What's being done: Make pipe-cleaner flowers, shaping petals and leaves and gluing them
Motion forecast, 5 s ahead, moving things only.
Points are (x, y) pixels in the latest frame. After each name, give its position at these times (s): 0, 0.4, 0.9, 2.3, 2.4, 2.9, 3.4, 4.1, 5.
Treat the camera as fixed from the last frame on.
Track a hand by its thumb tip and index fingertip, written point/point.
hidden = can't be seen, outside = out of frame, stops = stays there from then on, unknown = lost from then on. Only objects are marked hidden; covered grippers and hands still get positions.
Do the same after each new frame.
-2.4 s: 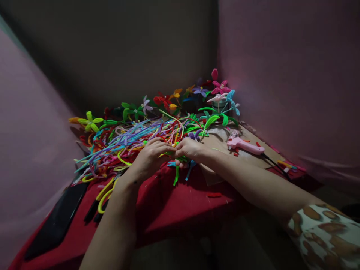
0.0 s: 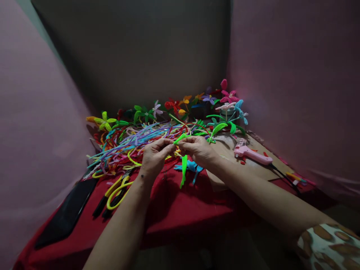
bright green pipe-cleaner leaf: (181, 139) (185, 142) hidden (164, 134) (165, 135) (167, 137) (167, 146) (167, 147) (168, 154)
left hand: (176, 146)/(175, 147) (177, 148)/(180, 152) (178, 156)/(175, 164) (178, 146)/(177, 150) (179, 147)/(178, 147) (179, 149)/(180, 148) (167, 141)/(166, 145) (173, 146)/(171, 149) (165, 143)/(162, 149)
right hand: (179, 146)/(180, 147) (181, 148)/(182, 150) (182, 152)/(181, 154) (177, 152)/(178, 156) (177, 152)/(177, 154) (178, 154)/(179, 154) (177, 158)/(182, 159) (176, 160)/(182, 162) (175, 162)/(182, 163)

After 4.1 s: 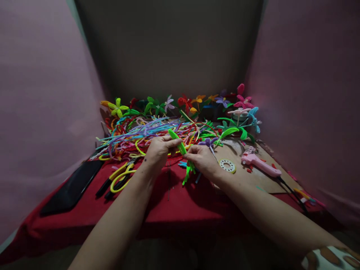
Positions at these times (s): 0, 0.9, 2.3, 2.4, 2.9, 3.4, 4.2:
bright green pipe-cleaner leaf: (177, 141) (177, 148) (182, 140) (184, 141) (185, 136) (192, 127) (192, 129)
purple pipe-cleaner flower: (209, 143) (209, 143) (208, 142) (208, 143) (223, 127) (216, 121) (205, 121)
small tape roll: (227, 166) (227, 166) (226, 165) (225, 166) (223, 160) (211, 155) (197, 158)
left hand: (183, 141)/(181, 144) (175, 138)/(171, 143) (189, 148)/(187, 152) (190, 148)/(189, 153) (194, 149)/(194, 150) (193, 146)/(193, 146) (193, 145)/(191, 148)
right hand: (184, 156)/(189, 159) (182, 158)/(189, 160) (218, 151)/(218, 154) (217, 159)/(219, 162) (220, 150)/(222, 151) (208, 141)/(205, 142) (194, 146)/(193, 148)

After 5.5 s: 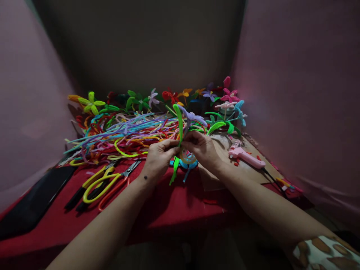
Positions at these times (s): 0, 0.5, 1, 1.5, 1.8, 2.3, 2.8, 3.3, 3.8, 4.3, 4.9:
bright green pipe-cleaner leaf: (179, 121) (181, 123) (182, 127) (182, 128) (183, 131) (186, 127) (189, 119) (187, 127) (204, 128) (198, 123) (192, 125)
purple pipe-cleaner flower: (192, 117) (191, 116) (192, 115) (190, 115) (191, 116) (196, 112) (206, 116) (198, 109) (197, 109) (194, 108) (195, 111)
left hand: (184, 148)/(185, 143) (183, 147)/(186, 147) (180, 146)/(183, 147) (180, 145)/(182, 149) (181, 146)/(181, 149) (182, 143)/(180, 146) (179, 145)/(180, 145) (180, 144)/(180, 146) (181, 148)/(182, 151) (180, 146)/(182, 148) (181, 150)/(177, 157)

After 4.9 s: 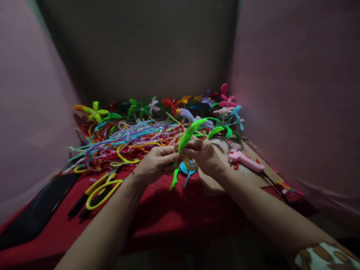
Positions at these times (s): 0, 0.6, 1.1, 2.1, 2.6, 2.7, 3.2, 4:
bright green pipe-cleaner leaf: (191, 131) (187, 130) (180, 125) (181, 128) (198, 128) (197, 128) (196, 131) (178, 122)
left hand: (181, 156)/(177, 162) (179, 153)/(180, 156) (181, 150)/(179, 156) (179, 149)/(179, 155) (183, 151)/(182, 158) (183, 151)/(182, 158) (179, 148)/(178, 156) (183, 152)/(182, 158)

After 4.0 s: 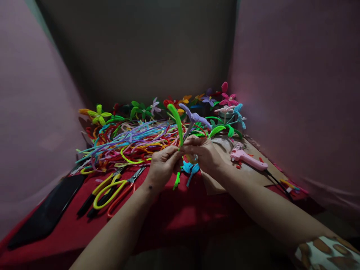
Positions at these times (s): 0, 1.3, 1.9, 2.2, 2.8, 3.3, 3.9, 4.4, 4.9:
bright green pipe-cleaner leaf: (178, 122) (183, 129) (199, 129) (191, 126) (189, 126) (179, 123) (182, 129) (199, 135) (194, 130)
purple pipe-cleaner flower: (195, 118) (190, 113) (191, 116) (189, 114) (189, 114) (192, 116) (189, 114) (195, 118) (191, 114)
right hand: (182, 148)/(185, 146) (182, 149)/(183, 146) (183, 147)/(184, 148) (181, 150)/(182, 147) (183, 148)/(183, 148) (182, 153)/(182, 149) (181, 151)/(178, 147) (183, 151)/(182, 151) (183, 152)/(179, 151)

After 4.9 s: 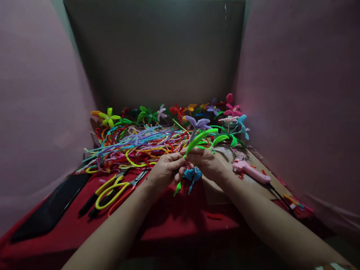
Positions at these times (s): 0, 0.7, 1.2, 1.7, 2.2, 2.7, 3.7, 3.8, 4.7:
bright green pipe-cleaner leaf: (199, 138) (191, 130) (192, 133) (191, 136) (207, 139) (200, 138) stops
purple pipe-cleaner flower: (197, 123) (203, 128) (205, 127) (202, 126) (207, 129) (200, 121) (204, 127) (204, 128) (204, 132)
left hand: (186, 159)/(188, 165) (185, 154)/(184, 160) (188, 161)/(189, 165) (186, 156)/(186, 162) (188, 162)/(187, 166) (186, 159)/(185, 166) (187, 161)/(185, 152) (186, 161)/(188, 153) (186, 162)/(184, 164)
right hand: (187, 158)/(183, 158) (184, 158)/(186, 161) (188, 158)/(189, 156) (188, 157)/(185, 156) (188, 157)/(188, 156) (187, 158)/(188, 160) (190, 156)/(190, 153) stops

